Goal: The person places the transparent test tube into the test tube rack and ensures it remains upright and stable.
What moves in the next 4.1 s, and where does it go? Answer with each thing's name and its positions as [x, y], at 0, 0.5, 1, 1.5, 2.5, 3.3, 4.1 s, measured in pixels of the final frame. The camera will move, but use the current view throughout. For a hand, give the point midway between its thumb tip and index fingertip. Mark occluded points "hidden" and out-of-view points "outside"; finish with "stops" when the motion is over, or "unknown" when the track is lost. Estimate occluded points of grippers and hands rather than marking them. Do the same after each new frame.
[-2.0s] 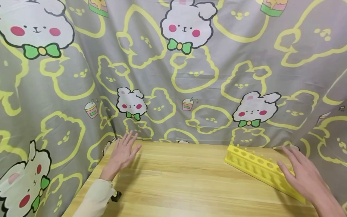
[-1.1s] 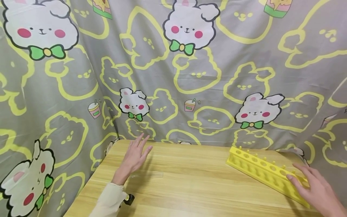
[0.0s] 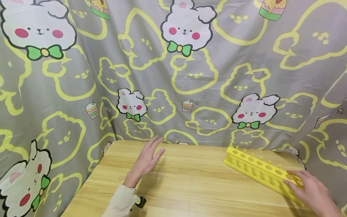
left hand: [163, 144] [171, 145] [178, 146] [187, 146] [202, 148] [217, 149] [228, 153]

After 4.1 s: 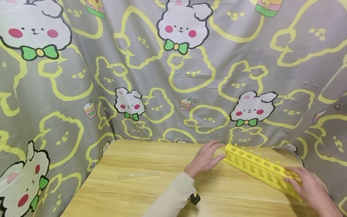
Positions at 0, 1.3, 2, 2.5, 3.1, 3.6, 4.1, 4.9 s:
yellow test tube rack: [260, 171] [260, 171] [260, 171] [260, 171] [259, 169] [255, 169] [250, 168] [244, 168]
left hand: [226, 151] [240, 155] [243, 154] [243, 155] [240, 154] [236, 155] [232, 155] [226, 156]
right hand: [287, 175] [287, 176] [287, 177] [287, 177] [282, 175] [278, 173] [273, 172] [266, 172]

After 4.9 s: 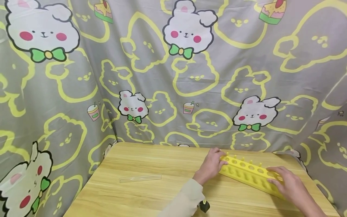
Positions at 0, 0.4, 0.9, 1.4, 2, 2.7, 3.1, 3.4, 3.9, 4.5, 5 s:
yellow test tube rack: [247, 173] [244, 173] [241, 174] [237, 175] [232, 176] [225, 177] [222, 178] [220, 178] [215, 178] [209, 177] [205, 175]
left hand: [229, 160] [226, 161] [223, 162] [219, 164] [213, 166] [206, 168] [203, 169] [201, 169] [197, 170] [191, 170] [187, 169]
right hand: [270, 177] [267, 177] [263, 178] [259, 178] [253, 178] [245, 178] [242, 178] [240, 178] [235, 177] [229, 176] [224, 173]

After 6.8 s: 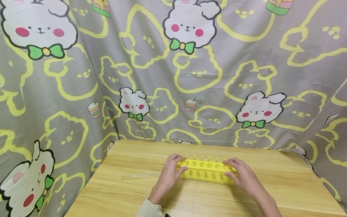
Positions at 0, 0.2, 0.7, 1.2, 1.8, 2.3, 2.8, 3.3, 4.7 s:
left hand: [187, 164] [186, 164] [175, 160] [166, 161] [162, 170] [160, 174] [159, 178] [158, 178] [158, 173]

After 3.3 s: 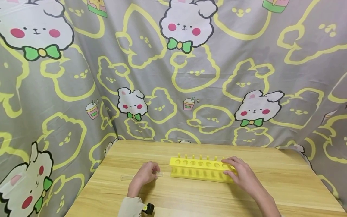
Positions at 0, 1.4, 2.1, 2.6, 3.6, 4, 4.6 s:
transparent test tube: [142, 176] [143, 175] [144, 173] [146, 171] [147, 168] stops
left hand: [157, 177] [157, 173] [158, 167] [158, 162] [158, 155] [158, 154] [157, 152]

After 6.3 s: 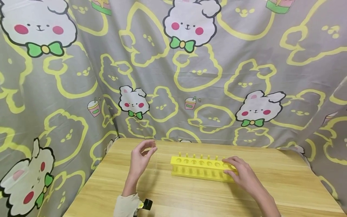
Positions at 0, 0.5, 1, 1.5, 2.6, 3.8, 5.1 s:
transparent test tube: [155, 159] [155, 158] [158, 156] [159, 153] [162, 148] [166, 146] [173, 145]
left hand: [155, 146] [155, 145] [158, 142] [157, 140] [162, 135] [167, 133] [174, 132]

